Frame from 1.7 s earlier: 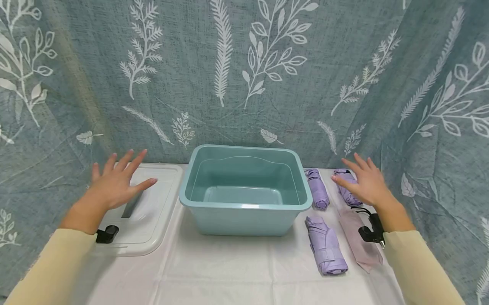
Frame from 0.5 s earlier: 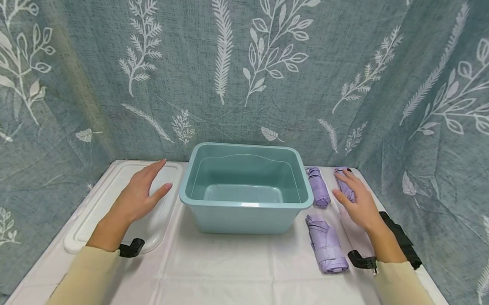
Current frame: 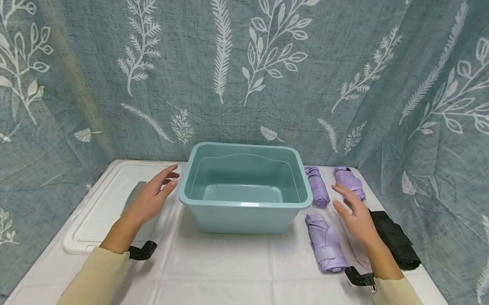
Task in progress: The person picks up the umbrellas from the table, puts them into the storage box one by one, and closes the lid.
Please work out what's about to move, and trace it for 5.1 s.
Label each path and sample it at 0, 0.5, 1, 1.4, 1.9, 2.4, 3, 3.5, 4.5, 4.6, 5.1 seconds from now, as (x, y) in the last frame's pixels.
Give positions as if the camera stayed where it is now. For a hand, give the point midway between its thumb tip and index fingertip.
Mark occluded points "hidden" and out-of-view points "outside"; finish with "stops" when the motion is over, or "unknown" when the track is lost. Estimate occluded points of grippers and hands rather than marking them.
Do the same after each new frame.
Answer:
left hand: (170, 171) (174, 166) (178, 165) (179, 167) (180, 169) (181, 170) stops
right hand: (320, 192) (319, 203) (313, 216) (310, 221) (308, 225) (308, 230) (308, 235) stops

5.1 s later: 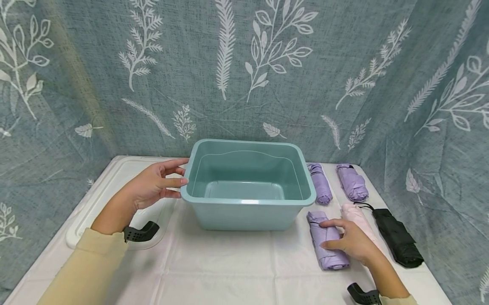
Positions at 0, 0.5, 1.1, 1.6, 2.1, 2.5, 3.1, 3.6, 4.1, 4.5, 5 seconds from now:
lavender folded umbrella: (326, 241) (324, 241) (321, 241) (320, 241) (328, 232) (333, 223) (342, 203) (337, 189) (324, 178) (310, 170) (292, 161)
right hand: (309, 233) (304, 233) (301, 231) (300, 235) (309, 224) (314, 215) (323, 197) (316, 183) (303, 171) (289, 163) (273, 154)

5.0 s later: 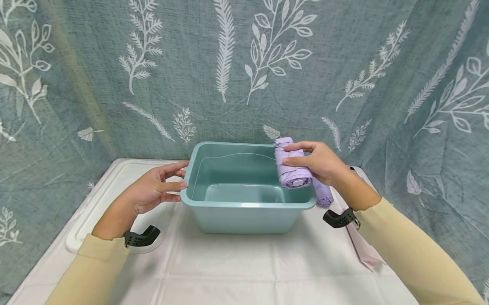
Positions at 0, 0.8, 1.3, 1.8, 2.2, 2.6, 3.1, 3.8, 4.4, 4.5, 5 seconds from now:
lavender folded umbrella: (292, 164) (261, 161) (248, 168) (241, 176) (239, 182) (235, 187) (232, 191) (230, 192) (231, 194) (231, 194) (223, 196)
right hand: (273, 156) (242, 153) (231, 163) (224, 171) (222, 178) (218, 183) (216, 187) (217, 189) (217, 189) (217, 189) (211, 190)

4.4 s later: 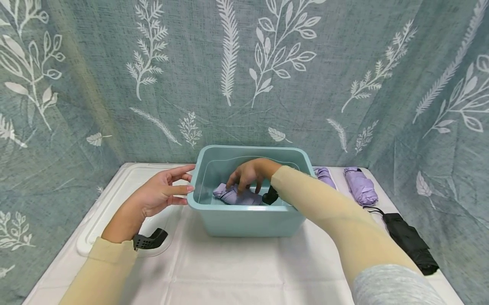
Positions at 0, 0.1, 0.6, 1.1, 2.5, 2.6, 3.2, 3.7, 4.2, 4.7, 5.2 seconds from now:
lavender folded umbrella: (237, 197) (237, 197) (229, 198) (224, 199) (220, 198) stops
right hand: (223, 191) (223, 192) (217, 193) (212, 191) (213, 173) (214, 170) (242, 158) (268, 157) (300, 164) (328, 182) (341, 199)

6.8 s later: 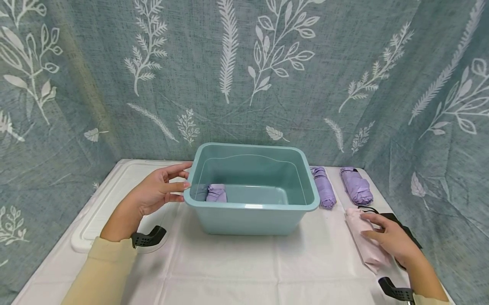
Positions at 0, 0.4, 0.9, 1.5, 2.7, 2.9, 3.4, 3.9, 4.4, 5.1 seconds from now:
pale pink folded umbrella: (367, 240) (366, 239) (366, 237) (361, 236) (356, 216) (356, 207) (346, 185) (339, 170) (330, 158) (312, 148)
right hand: (347, 220) (347, 224) (347, 225) (341, 225) (335, 210) (336, 201) (329, 181) (322, 169) (313, 155) (294, 144)

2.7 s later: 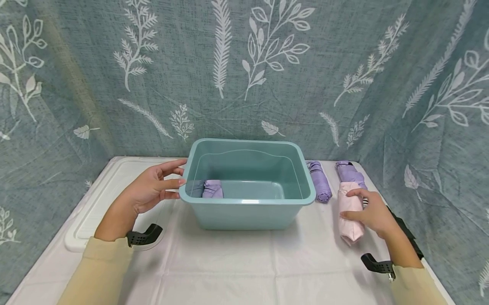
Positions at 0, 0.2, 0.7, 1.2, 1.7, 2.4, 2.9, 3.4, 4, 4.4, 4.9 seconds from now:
pale pink folded umbrella: (351, 212) (351, 203) (342, 181) (334, 166) (325, 153) (305, 143) (290, 146) (274, 155) (261, 163) (254, 170) (250, 173)
right hand: (330, 204) (331, 195) (325, 176) (318, 164) (309, 151) (289, 140) (273, 141) (257, 148) (243, 156) (235, 161) (232, 167)

